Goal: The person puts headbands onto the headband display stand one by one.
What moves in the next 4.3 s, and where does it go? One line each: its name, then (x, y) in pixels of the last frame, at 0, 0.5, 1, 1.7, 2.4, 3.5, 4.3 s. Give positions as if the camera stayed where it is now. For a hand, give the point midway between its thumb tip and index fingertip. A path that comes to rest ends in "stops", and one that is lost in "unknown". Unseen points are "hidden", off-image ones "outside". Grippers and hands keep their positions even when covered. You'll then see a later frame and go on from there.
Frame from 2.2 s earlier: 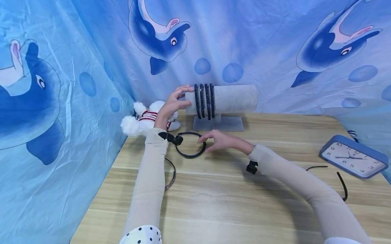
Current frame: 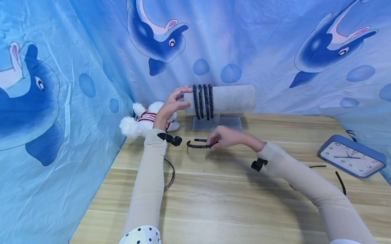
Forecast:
black toothed headband: (202, 144) (211, 141) (227, 140) (251, 130) (274, 121) (265, 100) (261, 97)
right hand: (207, 148) (211, 140) (223, 131) (250, 118) (276, 107) (266, 87) (257, 87)

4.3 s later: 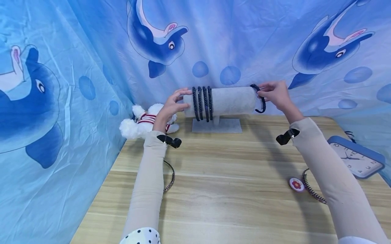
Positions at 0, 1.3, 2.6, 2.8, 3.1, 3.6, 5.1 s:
black toothed headband: (260, 98) (255, 99) (250, 100) (249, 100) (247, 100) (239, 100) (223, 101)
right hand: (256, 88) (253, 91) (250, 95) (249, 95) (246, 95) (239, 94) (222, 94)

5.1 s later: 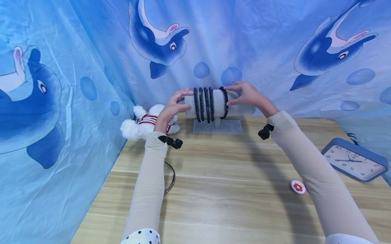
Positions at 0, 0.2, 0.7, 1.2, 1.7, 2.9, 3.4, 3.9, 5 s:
black toothed headband: (225, 102) (224, 102) (221, 103) stops
pink beaded headband: (325, 188) (325, 188) (325, 188) (325, 188) (325, 188) (325, 188) (328, 186) (319, 177) (303, 153)
right hand: (223, 95) (222, 95) (218, 95) (215, 95) (224, 96) (301, 178) (307, 180) (300, 168) (299, 139)

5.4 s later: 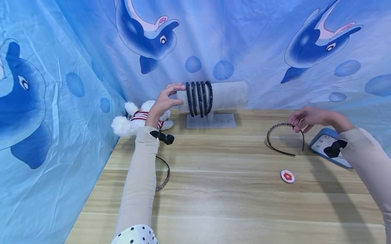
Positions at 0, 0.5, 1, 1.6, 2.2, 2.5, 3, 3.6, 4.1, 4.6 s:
pink beaded headband: (285, 138) (278, 129) (271, 116) (262, 101) (257, 94) (255, 94) (249, 94) (247, 95) stops
right hand: (290, 127) (288, 120) (284, 110) (273, 99) (263, 92) (259, 91) (250, 91) (248, 94) (247, 86) (244, 85)

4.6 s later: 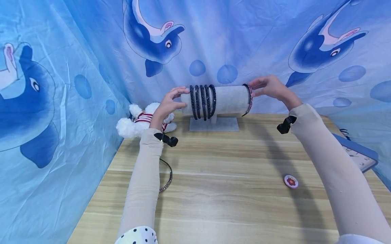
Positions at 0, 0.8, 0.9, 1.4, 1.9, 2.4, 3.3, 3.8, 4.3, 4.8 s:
pink beaded headband: (249, 99) (245, 100) (244, 100) (238, 100) (232, 100) (225, 100) (220, 101) stops
left hand: (184, 97) (184, 97) (184, 97) (184, 98) (184, 97) (184, 98) (184, 97) (178, 110) (176, 154) (171, 175)
right hand: (248, 89) (244, 90) (243, 90) (236, 90) (231, 91) (223, 91) (218, 91) (226, 90) (233, 93) (234, 93)

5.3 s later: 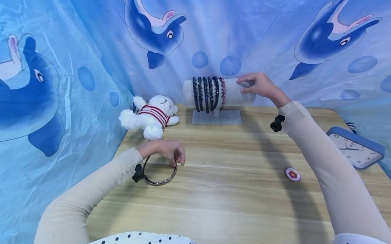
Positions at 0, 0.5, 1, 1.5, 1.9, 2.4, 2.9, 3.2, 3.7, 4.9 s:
dark rhinestone headband: (161, 169) (172, 174) (176, 173) (175, 167) (174, 160) (180, 149) (180, 137) (177, 128) (172, 117) (176, 94)
left hand: (174, 167) (180, 161) (182, 161) (178, 153) (173, 145) (170, 137) (169, 126) (166, 118) (160, 109) (167, 88)

